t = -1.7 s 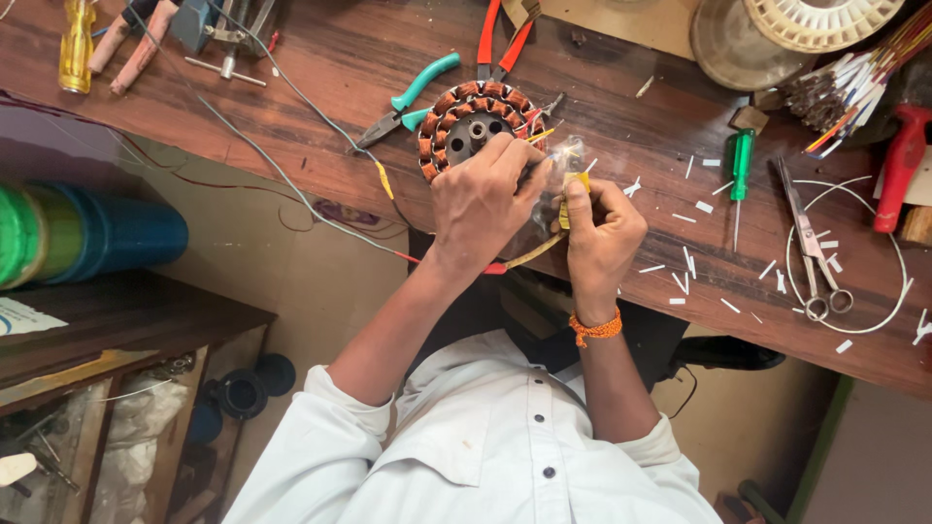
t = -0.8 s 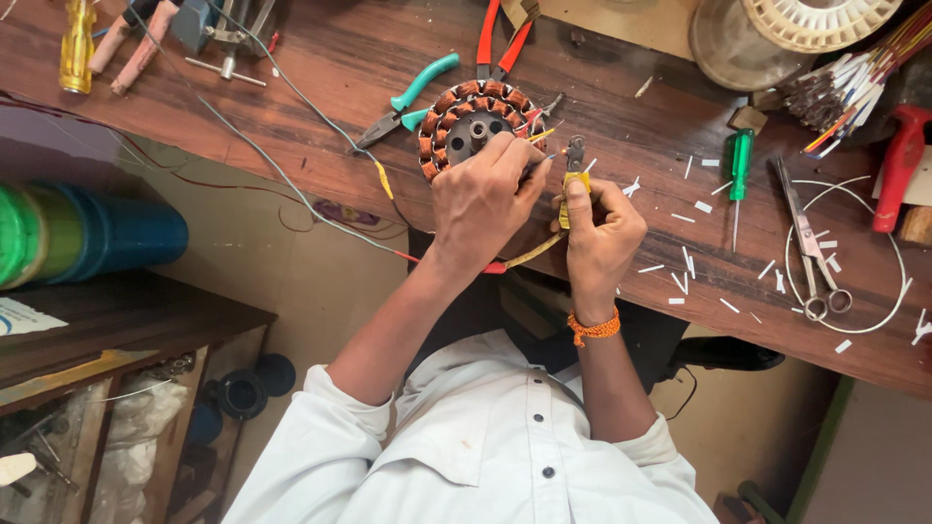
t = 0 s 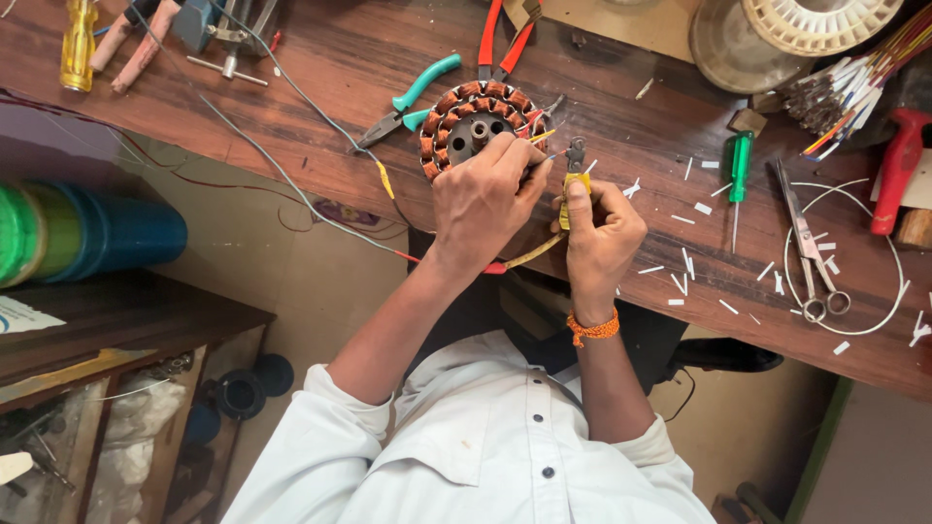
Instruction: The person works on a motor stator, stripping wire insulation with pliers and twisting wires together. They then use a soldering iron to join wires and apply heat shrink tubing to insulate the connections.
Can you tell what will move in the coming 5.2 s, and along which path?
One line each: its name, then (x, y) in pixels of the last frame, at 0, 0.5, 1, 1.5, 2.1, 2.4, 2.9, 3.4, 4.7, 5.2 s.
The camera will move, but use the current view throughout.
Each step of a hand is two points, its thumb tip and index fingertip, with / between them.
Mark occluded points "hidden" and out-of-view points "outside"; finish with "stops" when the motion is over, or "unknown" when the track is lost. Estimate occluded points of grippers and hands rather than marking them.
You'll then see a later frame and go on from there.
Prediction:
left hand: (551, 162)/(530, 165) (552, 162)/(531, 166) (552, 162)/(534, 166) (548, 163)/(529, 162) (529, 170)/(524, 152) (535, 174)/(537, 158) (535, 160)/(531, 142) (515, 143)/(505, 127) (524, 146)/(527, 132) (505, 158)/(498, 135)
right hand: (575, 181)/(567, 189) (574, 182)/(566, 189) (574, 181)/(566, 190) (586, 180)/(574, 184) (594, 180)/(582, 180) (592, 181)/(580, 181) (590, 183)/(579, 181) (594, 182)/(582, 182) (577, 185)/(566, 185) (579, 187)/(567, 186)

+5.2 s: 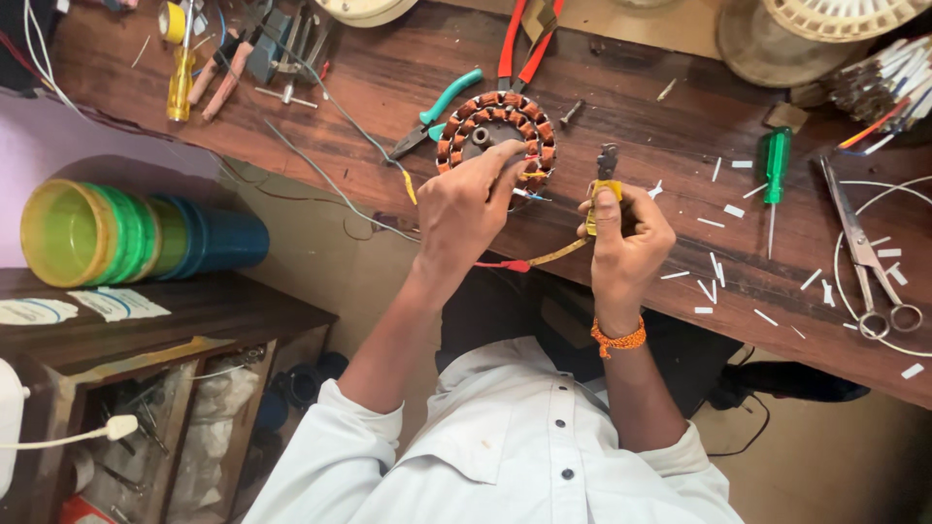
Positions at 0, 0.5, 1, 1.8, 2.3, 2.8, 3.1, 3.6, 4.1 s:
left hand: (526, 163)/(520, 142) (562, 152)/(555, 142) (565, 149)/(553, 139) (562, 190)/(562, 178) (548, 184)/(549, 154) (563, 178)/(554, 175) (566, 176)/(552, 176) (570, 175)/(552, 176) (566, 180)/(556, 162)
right hand: (603, 191)/(595, 191) (612, 190)/(603, 190) (616, 189)/(607, 193) (619, 191)/(612, 195) (619, 194)/(609, 201) stops

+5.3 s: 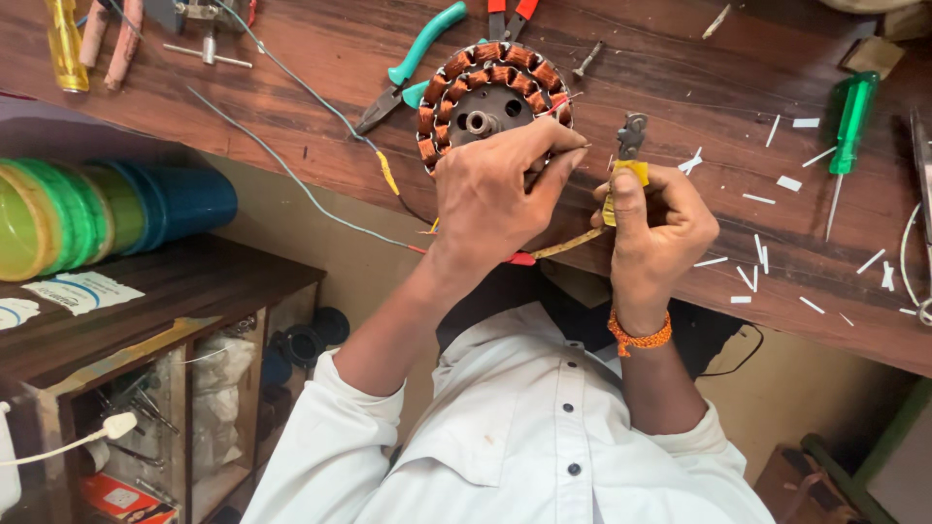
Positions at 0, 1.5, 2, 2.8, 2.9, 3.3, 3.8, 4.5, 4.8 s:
yellow-taped soldering tool with cable: (629, 169) (626, 156) (625, 149) (620, 149) (619, 149) (623, 148) (618, 148) stops
left hand: (578, 155)/(570, 144) (578, 139)/(558, 141) (582, 139)/(559, 144) (580, 135)/(560, 135) (580, 135)/(560, 135) (582, 132)/(559, 132) stops
right hand: (623, 170)/(618, 173) (620, 159)/(616, 162) (618, 154)/(616, 156) (617, 155)/(610, 159) (616, 155)/(609, 161) (618, 152)/(608, 160) stops

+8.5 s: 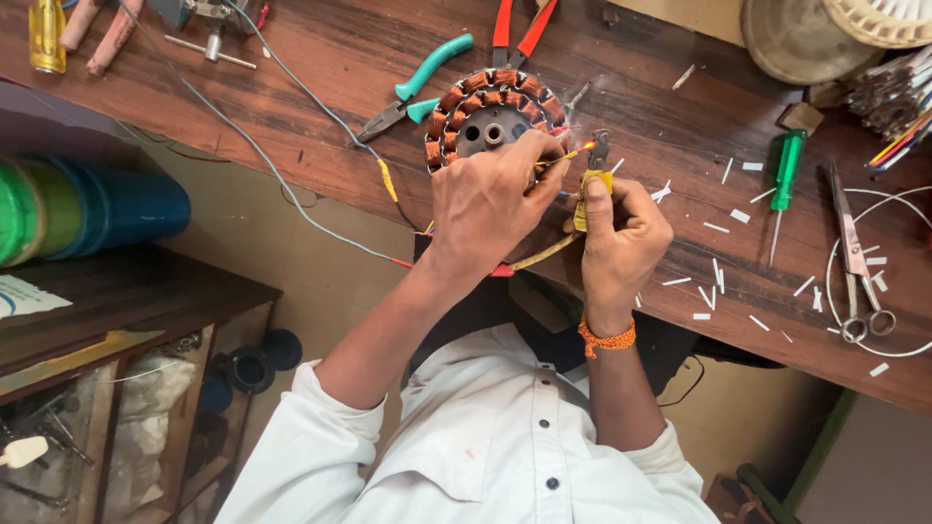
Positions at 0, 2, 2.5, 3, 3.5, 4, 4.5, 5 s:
yellow-taped soldering tool with cable: (596, 178) (626, 177) (609, 190) (599, 201) stops
right hand: (594, 180)/(587, 188) (627, 167)/(615, 167) (625, 175)/(625, 167) (658, 182)/(643, 174) (474, 229)/(475, 212) (453, 234)/(456, 228) (462, 215)/(463, 205) (459, 215)/(465, 208)

